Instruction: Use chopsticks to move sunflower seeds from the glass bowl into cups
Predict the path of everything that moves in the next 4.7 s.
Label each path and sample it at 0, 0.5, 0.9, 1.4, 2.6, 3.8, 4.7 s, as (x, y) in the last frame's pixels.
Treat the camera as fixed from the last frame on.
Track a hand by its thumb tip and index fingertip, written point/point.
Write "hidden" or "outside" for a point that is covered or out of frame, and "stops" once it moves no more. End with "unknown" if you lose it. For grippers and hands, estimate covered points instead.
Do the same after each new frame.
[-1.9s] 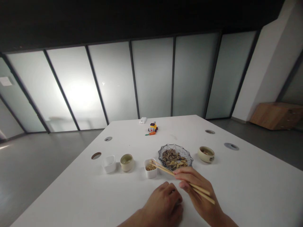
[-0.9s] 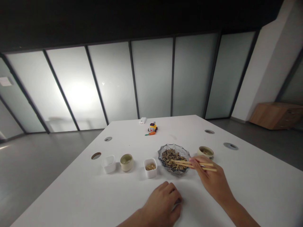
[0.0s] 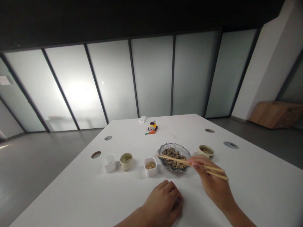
pair of wooden chopsticks: (193, 165) (198, 162) (198, 161) (194, 168) (203, 165) (202, 164) (200, 162)
right hand: (193, 161)/(188, 164) (195, 156)/(194, 160) (197, 157)/(193, 159) (193, 165)/(188, 167) (201, 162)/(196, 163) (195, 161)/(193, 163) (194, 161)/(193, 163)

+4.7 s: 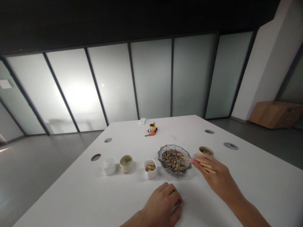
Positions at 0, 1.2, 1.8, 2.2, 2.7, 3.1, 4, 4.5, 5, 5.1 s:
pair of wooden chopsticks: (199, 164) (180, 180) (193, 164) (193, 165) (190, 168) (188, 174) (195, 163) (190, 167) (190, 168) (199, 163)
right hand: (193, 163)/(192, 165) (180, 178)/(176, 179) (188, 164)/(187, 166) (189, 164)/(186, 165) (189, 167)/(185, 168) (187, 170)/(182, 171) (191, 161)/(189, 164) (192, 162)/(186, 166) (189, 165)/(184, 166) (198, 159)/(193, 161)

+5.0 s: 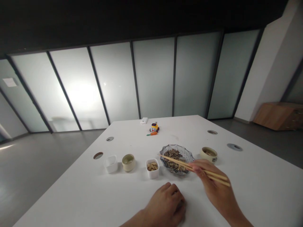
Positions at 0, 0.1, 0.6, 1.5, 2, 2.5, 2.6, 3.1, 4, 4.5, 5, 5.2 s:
pair of wooden chopsticks: (196, 169) (205, 164) (204, 164) (203, 167) (202, 168) (203, 167) (203, 168) (205, 166) (207, 166) (202, 166) (204, 166) (205, 165)
right hand: (194, 165)/(189, 166) (204, 160)/(198, 162) (201, 159)/(199, 163) (204, 163)/(197, 164) (201, 164)/(195, 166) (201, 162)/(200, 168) (199, 164)/(197, 168) (204, 162)/(201, 166) (207, 160)/(203, 164) (201, 159)/(199, 164) stops

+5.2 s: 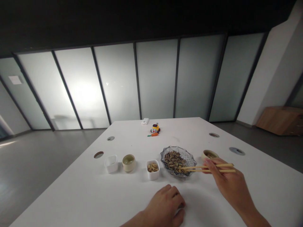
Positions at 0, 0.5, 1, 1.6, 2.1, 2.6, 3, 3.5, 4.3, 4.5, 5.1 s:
pair of wooden chopsticks: (208, 168) (207, 167) (193, 179) (208, 168) (203, 169) (203, 170) (204, 169) (203, 170) (200, 169) (198, 169) (200, 171)
right hand: (206, 161)/(203, 166) (207, 159)/(204, 164) (193, 176)/(186, 178) (208, 162)/(205, 165) (200, 164)/(199, 169) (201, 165)/(199, 169) (201, 165)/(199, 169) (199, 165)/(198, 170) (199, 167)/(196, 169) (196, 168)/(193, 170) (198, 169)/(193, 169)

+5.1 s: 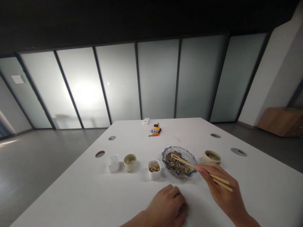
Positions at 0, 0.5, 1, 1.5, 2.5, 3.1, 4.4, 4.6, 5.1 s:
pair of wooden chopsticks: (203, 171) (198, 176) (210, 172) (208, 169) (209, 170) (209, 166) (201, 171) stops
right hand: (200, 169)/(196, 170) (198, 173)/(191, 174) (207, 165)/(206, 171) (206, 166)/(203, 169) (210, 163)/(206, 167) (208, 161)/(203, 163) (201, 168)/(197, 171) stops

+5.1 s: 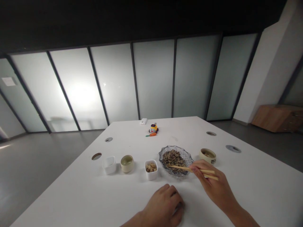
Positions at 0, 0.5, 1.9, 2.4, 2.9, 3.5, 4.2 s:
pair of wooden chopsticks: (193, 170) (194, 170) (196, 163) (203, 165) (204, 164) (186, 150) (182, 142)
left hand: (181, 212)/(181, 208) (181, 212)/(181, 208) (181, 214)/(182, 209) (181, 215)/(182, 208) (181, 214)/(182, 208) (181, 213)/(181, 205) (186, 207)/(181, 201)
right hand: (193, 167)/(189, 170) (195, 167)/(191, 170) (193, 162)/(191, 162) (204, 156)/(200, 163) (203, 159)/(199, 162) (181, 142)/(182, 149) (179, 137)/(180, 142)

